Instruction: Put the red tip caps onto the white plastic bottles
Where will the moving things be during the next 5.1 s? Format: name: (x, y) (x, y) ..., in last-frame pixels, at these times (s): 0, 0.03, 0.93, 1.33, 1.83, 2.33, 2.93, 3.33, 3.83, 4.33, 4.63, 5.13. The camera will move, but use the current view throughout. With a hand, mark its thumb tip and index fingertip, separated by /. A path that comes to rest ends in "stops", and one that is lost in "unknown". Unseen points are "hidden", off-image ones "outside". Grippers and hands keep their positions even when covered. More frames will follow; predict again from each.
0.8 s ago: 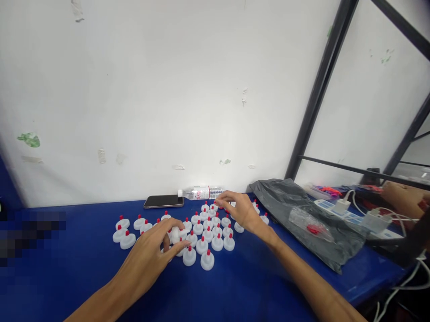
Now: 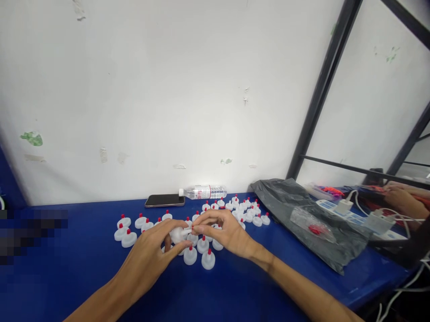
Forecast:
white plastic nozzle lid: (178, 234) (178, 234) (180, 236) (179, 237) (177, 244) (176, 251) (180, 245) (181, 242) (242, 229) (250, 238) stops
small red tip cap: (193, 229) (193, 229) hidden hidden hidden hidden hidden hidden (242, 220) (252, 231) stops
left hand: (189, 238)/(188, 228) (189, 238)/(188, 227) (193, 238)/(192, 223) (193, 238)/(192, 226) (179, 249)/(189, 244) (181, 256)/(190, 252) (191, 256)/(198, 239) (193, 247)/(196, 230) (185, 232)/(191, 231) (185, 233)/(190, 234) (185, 235)/(189, 236) (184, 236)/(190, 239)
right hand: (195, 230)/(191, 229) (195, 229)/(192, 229) (189, 246)/(185, 243) (191, 250)/(183, 242) (189, 265)/(177, 252) (183, 268)/(175, 257) (185, 256)/(179, 256) (186, 254)/(181, 251) (238, 226)/(241, 226) (248, 213)/(246, 210) (244, 218)/(244, 218) (240, 215)/(239, 216)

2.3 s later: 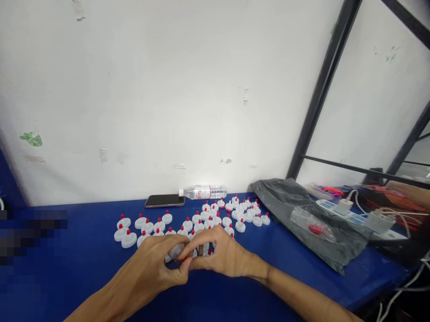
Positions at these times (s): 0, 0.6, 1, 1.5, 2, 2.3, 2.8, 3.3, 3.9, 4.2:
white plastic nozzle lid: (177, 251) (180, 246) (181, 243) (243, 229) (250, 239) stops
small red tip cap: hidden hidden hidden (242, 221) (252, 232) stops
white plastic nozzle lid: hidden hidden hidden hidden hidden (238, 216) (237, 215) (196, 235) (186, 235) (186, 234)
left hand: (181, 256)/(190, 252) (191, 257)/(198, 239) (194, 248)/(196, 231) (185, 233)/(191, 231) (185, 234)/(190, 235) (185, 236)/(189, 237) (184, 237)/(190, 239) (190, 247)/(194, 221) (183, 243)/(187, 226) (184, 242)/(188, 226)
right hand: (183, 269)/(175, 258) (185, 256)/(179, 257) (187, 254)/(181, 251) (238, 227)/(241, 226) (248, 213)/(247, 210) (245, 218)/(244, 218) (241, 215)/(239, 216) (202, 232)/(201, 231) (221, 206)/(219, 208) (221, 212)/(217, 212)

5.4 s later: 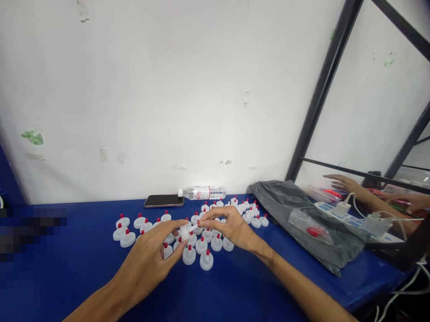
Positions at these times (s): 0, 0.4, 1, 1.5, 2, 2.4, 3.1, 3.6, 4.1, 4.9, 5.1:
white plastic nozzle lid: (186, 231) (186, 231) (184, 234) (185, 241) (186, 241) (184, 241) (182, 244) (199, 202) hidden hidden hidden
small red tip cap: (198, 224) (199, 224) (189, 238) hidden hidden hidden hidden hidden hidden hidden hidden
left hand: (183, 239)/(187, 224) (184, 239)/(187, 224) (192, 240)/(195, 221) (196, 253)/(198, 227) (196, 254)/(198, 227) (194, 251)/(197, 232) (193, 253)/(194, 234) (175, 229)/(181, 224) (173, 227)/(181, 229) (184, 243)/(189, 218) (184, 241)/(187, 222)
right hand: (200, 224)/(198, 226) (199, 224)/(198, 226) (193, 244)/(187, 238) (188, 252)/(188, 248) (188, 253)/(188, 250) (189, 248)/(185, 249) (187, 256)/(180, 257) (196, 200)/(195, 200) (220, 199)/(219, 200) (200, 221)/(200, 221) (194, 230)/(194, 228)

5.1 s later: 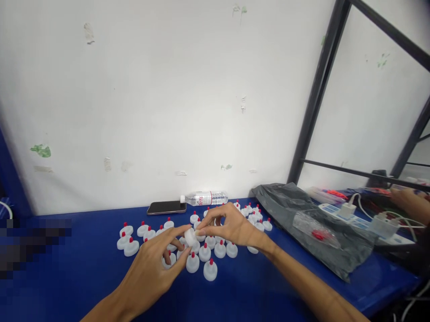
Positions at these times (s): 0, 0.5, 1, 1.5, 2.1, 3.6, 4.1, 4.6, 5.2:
white plastic nozzle lid: (191, 238) (184, 239) (184, 241) (185, 236) (185, 235) (178, 242) (218, 210) hidden hidden
small red tip cap: hidden hidden (229, 217) (210, 213) (194, 237) (188, 243) hidden hidden hidden
left hand: (188, 248)/(191, 229) (182, 245)/(191, 229) (182, 247)/(192, 231) (183, 243)/(188, 226) (181, 241)/(190, 224) (190, 243)/(187, 230) (180, 238)/(185, 236) (180, 240)/(182, 248) (179, 242)/(182, 250)
right hand: (197, 237)/(197, 235) (229, 206)/(226, 207) (234, 216)/(232, 219) (210, 215)/(206, 207) (194, 239)/(187, 221) (200, 237)/(194, 223) (216, 209)/(219, 208) (239, 223)/(238, 223) (239, 221)/(238, 223)

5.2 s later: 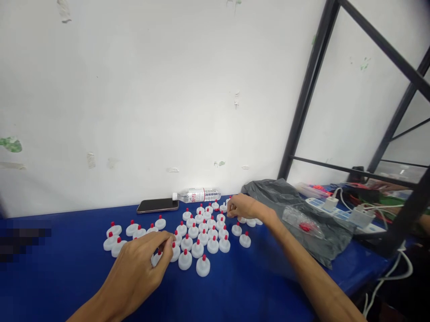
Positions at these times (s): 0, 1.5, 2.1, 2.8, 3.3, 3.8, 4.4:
white plastic nozzle lid: hidden (235, 221) (201, 209) (173, 249) (181, 242) (180, 244) (192, 218)
left hand: (170, 240)/(173, 248) (171, 242)/(175, 249) (176, 241)/(177, 220) (175, 262)/(186, 235) (185, 241)/(192, 233) (183, 245)/(189, 233) (175, 223)/(181, 219)
right hand: (231, 216)/(230, 218) (236, 222)/(236, 218) (204, 210)/(200, 201) (175, 260)/(168, 256) (178, 249)/(172, 237) (175, 255)/(172, 242) (195, 216)/(193, 212)

